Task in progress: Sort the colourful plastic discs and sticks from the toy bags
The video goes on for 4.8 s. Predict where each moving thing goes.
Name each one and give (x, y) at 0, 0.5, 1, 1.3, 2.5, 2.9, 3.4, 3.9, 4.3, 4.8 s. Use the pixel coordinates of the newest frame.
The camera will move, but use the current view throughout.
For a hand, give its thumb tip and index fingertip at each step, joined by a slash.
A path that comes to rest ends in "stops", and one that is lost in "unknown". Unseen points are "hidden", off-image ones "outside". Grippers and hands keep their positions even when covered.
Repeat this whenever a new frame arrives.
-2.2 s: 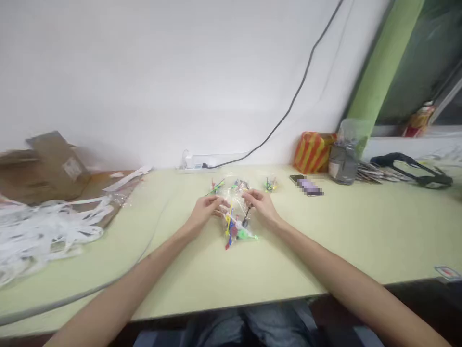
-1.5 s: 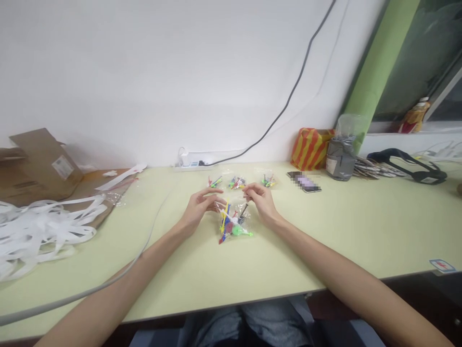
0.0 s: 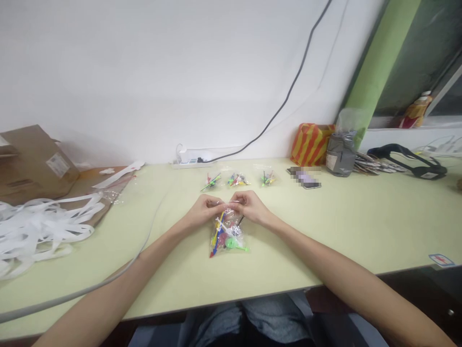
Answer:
clear bag of colourful toy parts: (229, 230) (215, 226) (178, 191) (188, 186) stops
clear plastic toy bag: (267, 177) (267, 177) (267, 177) (267, 177) (268, 177) (264, 175) (244, 188) (261, 175) (242, 175) (240, 193)
blue plastic disc: hidden hidden hidden hidden hidden (262, 178) (254, 189) (246, 201) (238, 211) (238, 211)
left hand: (229, 207)/(223, 218) (219, 201)/(220, 210) (178, 178)/(176, 180) (188, 178)/(182, 172) (223, 199)/(224, 182) (227, 200)/(225, 180) (240, 211)/(240, 190) (241, 212)/(242, 193) (222, 187)/(225, 197) (224, 189)/(220, 200)
right hand: (225, 206)/(231, 209) (233, 202)/(234, 209) (237, 198)/(238, 204) (237, 200)/(237, 206) (274, 176)/(273, 178) (274, 165)/(274, 167) (253, 179)/(247, 168) (277, 156)/(278, 157) (258, 170)/(264, 179) (259, 172)/(259, 182)

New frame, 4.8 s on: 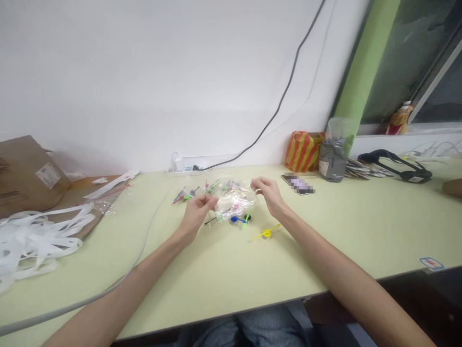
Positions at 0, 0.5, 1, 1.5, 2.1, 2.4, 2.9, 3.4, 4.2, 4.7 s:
clear plastic toy bag: (235, 200) (224, 192) (218, 189) (267, 176) (268, 185) stops
yellow plastic stick: (265, 233) (265, 233) (265, 233) (265, 233) (265, 233) (265, 233) (265, 233) (265, 233) (230, 225) (241, 217)
left hand: (218, 198)/(215, 209) (200, 187)/(201, 198) (193, 186)/(193, 193) (207, 193)/(207, 191) (223, 208)/(229, 200) (239, 228)/(247, 213) (235, 227)/(249, 213) (240, 235)/(242, 204) (236, 237)/(229, 192) (233, 229)/(227, 193)
right hand: (253, 179)/(254, 189) (239, 197)/(242, 186) (241, 199)/(239, 186) (279, 174)/(281, 176) (256, 196)/(254, 190) (253, 188)/(250, 181) (247, 199)/(236, 191) (253, 210)/(241, 200) (229, 227)/(222, 217) (233, 223)/(227, 197)

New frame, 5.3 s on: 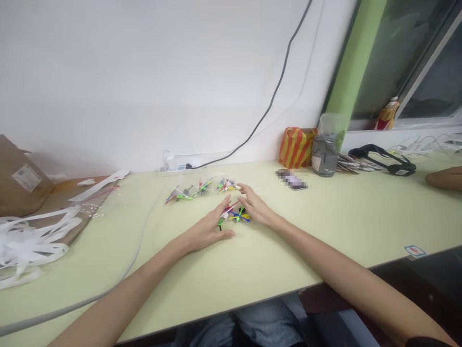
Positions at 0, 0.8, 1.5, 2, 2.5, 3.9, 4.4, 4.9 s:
yellow plastic stick: (241, 219) (231, 214) (232, 214) (230, 222) (229, 218) (233, 217) stops
blue plastic stick: (241, 217) (228, 218) (227, 209) (228, 210) (227, 213) (239, 195) (246, 191) (246, 191)
blue plastic disc: hidden hidden (225, 210) (223, 211) (224, 213) (238, 197) (247, 194) (247, 194)
green plastic stick: (238, 214) hidden hidden (220, 217) hidden hidden hidden hidden
red plastic stick with disc: (230, 208) (224, 208) (219, 208) (218, 207) hidden hidden hidden (219, 199)
white plastic stick with disc: (226, 215) (221, 216) (216, 217) (216, 214) hidden hidden hidden hidden
left hand: (235, 235)/(230, 196) (227, 220)/(236, 210) (231, 227)/(232, 195) (226, 225)/(227, 197) (232, 226)/(230, 197) (229, 210)/(227, 191) (229, 212)/(223, 219) (230, 215)/(224, 221)
right hand: (238, 197)/(237, 184) (233, 199)/(228, 192) (241, 206)/(232, 202) (244, 211)/(226, 194) (228, 224)/(222, 194) (244, 187)/(245, 193) (224, 212)/(228, 207) (226, 215)/(231, 212)

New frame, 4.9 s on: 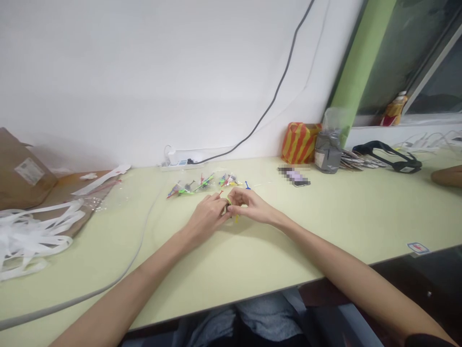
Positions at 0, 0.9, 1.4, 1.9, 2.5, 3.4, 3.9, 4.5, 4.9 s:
yellow plastic stick: (236, 214) (238, 217) (255, 196) hidden hidden (269, 199) (269, 199) hidden hidden
green plastic stick: hidden hidden hidden hidden (237, 200) (255, 189) (262, 182) (260, 202) (253, 207)
black plastic disc: hidden (218, 205) (220, 206) (222, 205) (232, 202) (244, 199) stops
black stick with green disc: hidden (227, 213) (224, 212) (224, 210) (224, 207) (214, 211) stops
left hand: (232, 211)/(225, 216) (225, 209)/(226, 207) (224, 209)/(220, 212) (226, 208)/(225, 210) (232, 212)/(232, 203) (235, 214)/(244, 200) (252, 217)/(258, 201) (246, 218)/(251, 209) (245, 219)/(251, 208)
right hand: (227, 211)/(232, 208) (231, 212)/(232, 220) (250, 196)/(250, 201) (241, 195)/(244, 205) (229, 203)/(230, 207) (251, 195)/(253, 193) (256, 183)/(255, 188) (250, 189)/(257, 198) (253, 200)/(254, 203)

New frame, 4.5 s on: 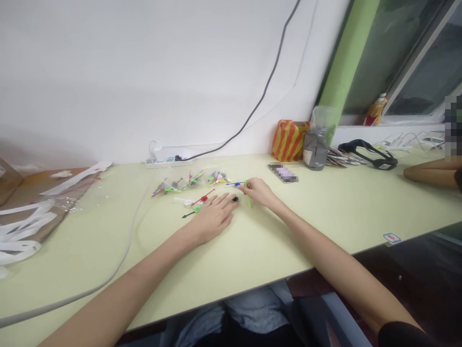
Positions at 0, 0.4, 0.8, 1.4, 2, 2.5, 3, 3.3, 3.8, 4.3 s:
blue plastic stick: (236, 183) (236, 183) (236, 183) (235, 184) (228, 189) (237, 194) (244, 199) (240, 202) (251, 205) (252, 204)
blue plastic disc: (237, 184) (237, 184) (237, 184) (239, 187) (228, 193) (228, 200) (230, 206) stops
left hand: (235, 216)/(240, 207) (233, 217)/(240, 205) (232, 216)/(239, 205) (233, 216)/(239, 205) (229, 199)/(227, 185) (230, 202)/(230, 201) (232, 210)/(232, 206) stops
right hand: (238, 186)/(246, 196) (242, 198)/(243, 201) (241, 198)/(242, 201) (240, 185)/(239, 187) (228, 192)/(230, 191) (232, 191)/(235, 194) (243, 189)/(246, 194) (246, 198)/(243, 197) (255, 199)/(248, 204) (254, 199)/(246, 201)

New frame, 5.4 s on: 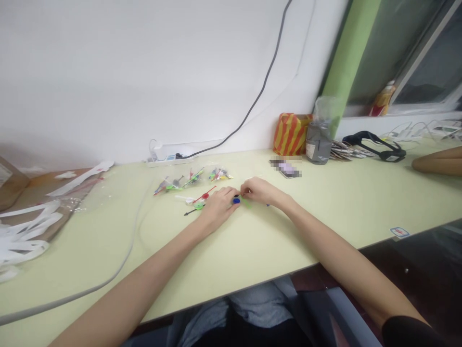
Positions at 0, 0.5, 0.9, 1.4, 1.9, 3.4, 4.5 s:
blue plastic stick: (266, 203) (266, 203) (266, 203) (259, 196) (246, 201) (244, 198) (244, 198)
left hand: (239, 204)/(242, 197) (241, 204)/(241, 196) (241, 204)/(241, 196) (237, 202)/(240, 196) (230, 204)/(242, 200) (231, 210)/(249, 207) (229, 194)/(228, 196)
right hand: (248, 196)/(243, 199) (249, 197)/(243, 199) (248, 197)/(242, 201) (261, 196)/(259, 197) (251, 197)/(247, 199) (257, 187)/(256, 185) (250, 185)/(250, 185)

